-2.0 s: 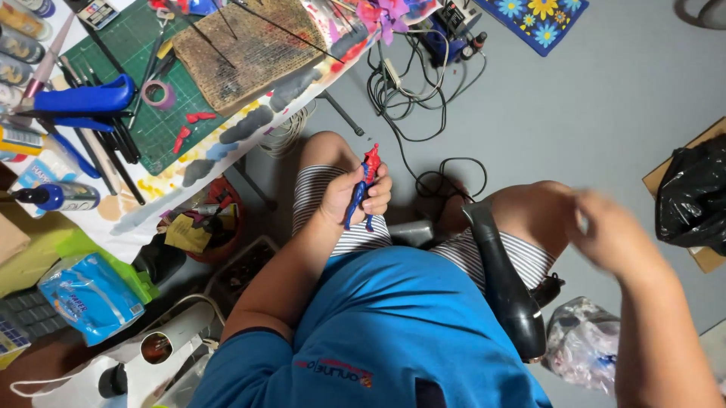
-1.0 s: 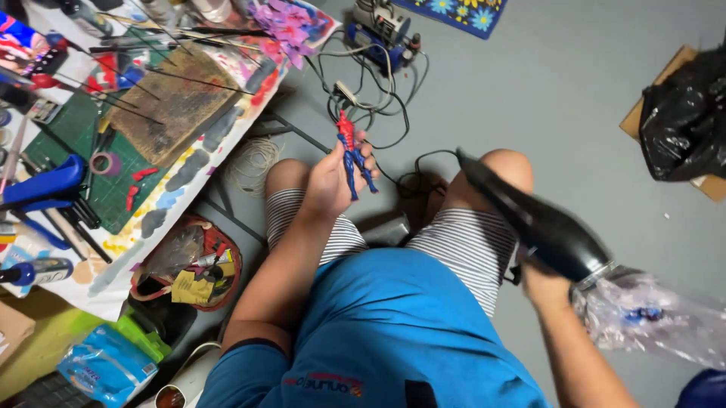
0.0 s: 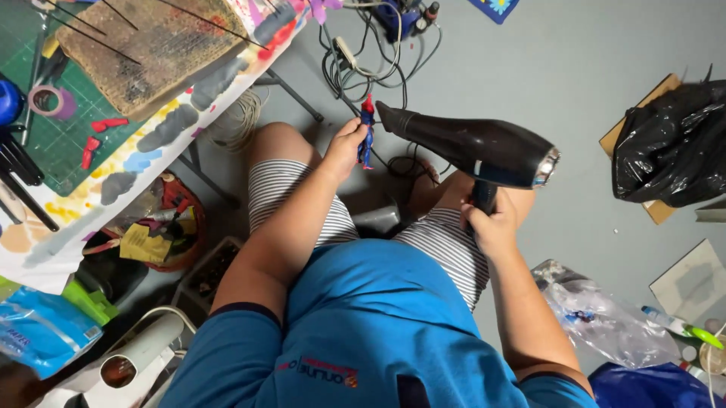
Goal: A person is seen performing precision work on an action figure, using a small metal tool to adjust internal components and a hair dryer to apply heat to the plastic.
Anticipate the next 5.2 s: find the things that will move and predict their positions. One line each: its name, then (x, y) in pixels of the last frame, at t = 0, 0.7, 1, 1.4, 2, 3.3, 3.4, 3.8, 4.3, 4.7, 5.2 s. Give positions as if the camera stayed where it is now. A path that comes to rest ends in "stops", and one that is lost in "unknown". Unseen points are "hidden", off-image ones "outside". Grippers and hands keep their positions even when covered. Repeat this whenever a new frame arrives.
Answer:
black hair dryer: (482, 151) (465, 156) stops

